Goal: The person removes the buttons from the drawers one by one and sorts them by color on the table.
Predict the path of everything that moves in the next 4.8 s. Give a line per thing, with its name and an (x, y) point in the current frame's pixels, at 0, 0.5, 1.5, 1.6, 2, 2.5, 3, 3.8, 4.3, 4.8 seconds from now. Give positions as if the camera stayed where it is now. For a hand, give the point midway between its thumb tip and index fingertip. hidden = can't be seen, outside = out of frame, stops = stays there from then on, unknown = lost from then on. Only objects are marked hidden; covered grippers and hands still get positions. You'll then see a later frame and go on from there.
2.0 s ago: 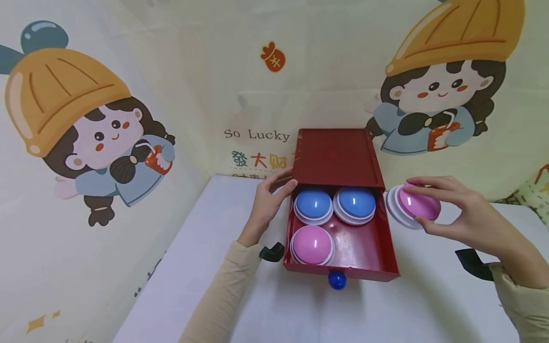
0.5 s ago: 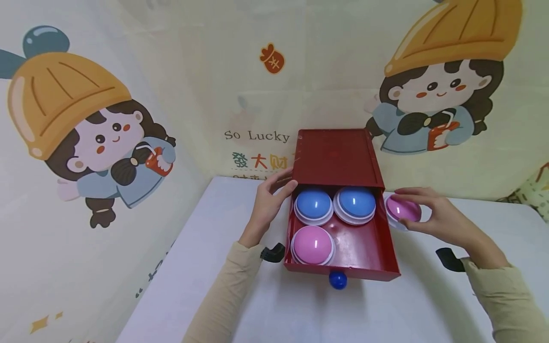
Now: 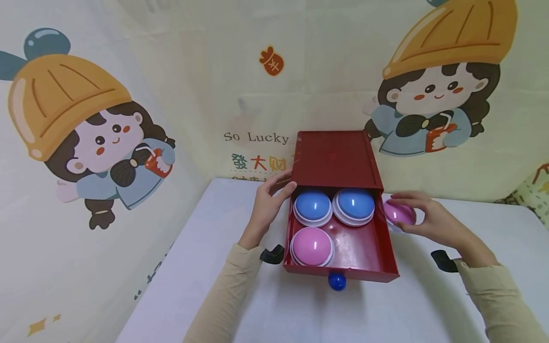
pink button with white base: (399, 214) (397, 218) (394, 227) stops
right hand: (397, 217) (395, 220) (390, 226) (389, 226) (388, 226) (388, 225) (392, 217) (398, 202) (397, 204) (392, 205)

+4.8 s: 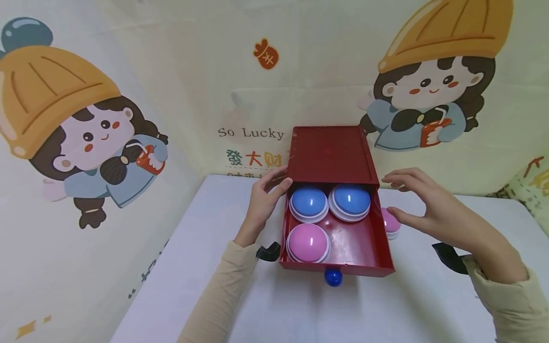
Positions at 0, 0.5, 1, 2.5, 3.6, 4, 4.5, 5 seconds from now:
right hand: (389, 201) (378, 205) (361, 208) (327, 216) (309, 231) (306, 235) (303, 244) (303, 249)

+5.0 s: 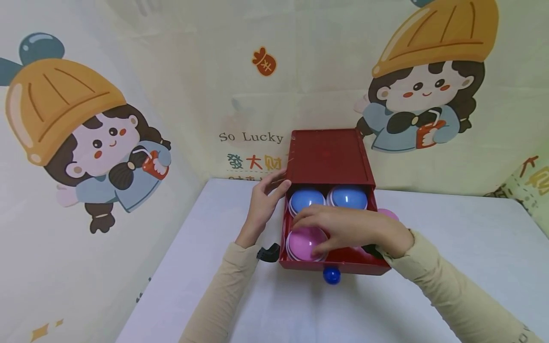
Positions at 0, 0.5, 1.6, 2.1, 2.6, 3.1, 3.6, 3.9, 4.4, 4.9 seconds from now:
pink button with white base: (306, 244) (306, 243) (307, 243) (307, 240) (309, 238) (311, 236) (318, 233) (326, 229) (339, 222) (352, 218)
right hand: (301, 248) (303, 251) (303, 255) (303, 252) (306, 249) (310, 247) (318, 244) (327, 240) (341, 231) (353, 228)

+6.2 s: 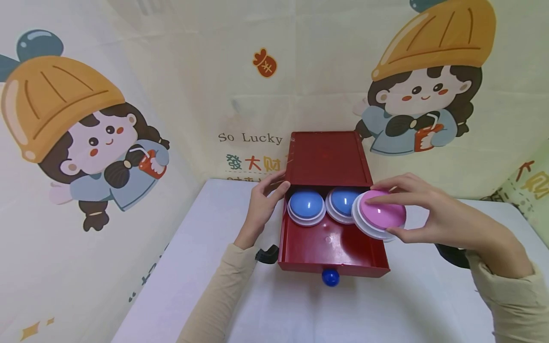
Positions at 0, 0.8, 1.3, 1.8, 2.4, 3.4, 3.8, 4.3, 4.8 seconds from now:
pink button with white base: (380, 213) (394, 216) (400, 215) (409, 215) (418, 215) (425, 223) (424, 227) (426, 230) (425, 232)
right hand: (381, 223) (396, 225) (404, 223) (413, 222) (423, 221) (427, 226) (427, 228) (428, 230) (425, 233)

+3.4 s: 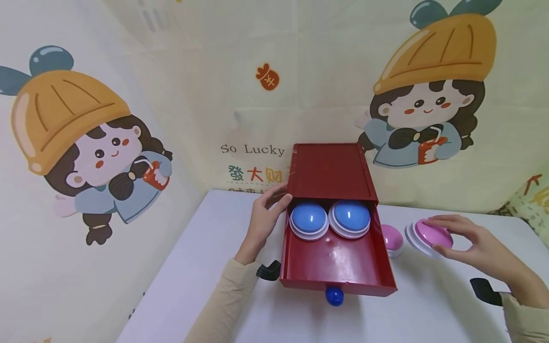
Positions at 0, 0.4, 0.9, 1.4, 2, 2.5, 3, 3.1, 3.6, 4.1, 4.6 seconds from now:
right hand: (432, 239) (432, 241) (433, 243) (431, 246) (425, 246) (424, 247) (424, 243) (426, 240) (425, 228) (424, 223) (416, 219)

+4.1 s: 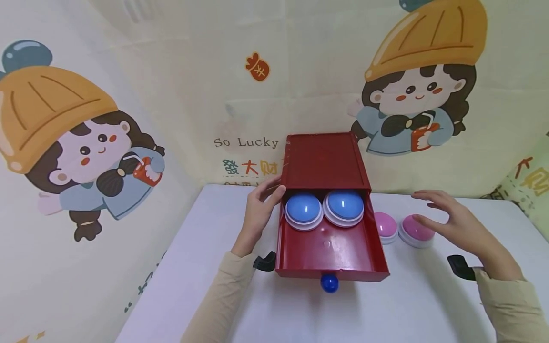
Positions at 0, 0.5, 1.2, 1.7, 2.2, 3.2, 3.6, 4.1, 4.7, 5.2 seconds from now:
right hand: (416, 211) (408, 207) (395, 200) (380, 198) (369, 198) (339, 206) (327, 208) (317, 210) (306, 219) (298, 224)

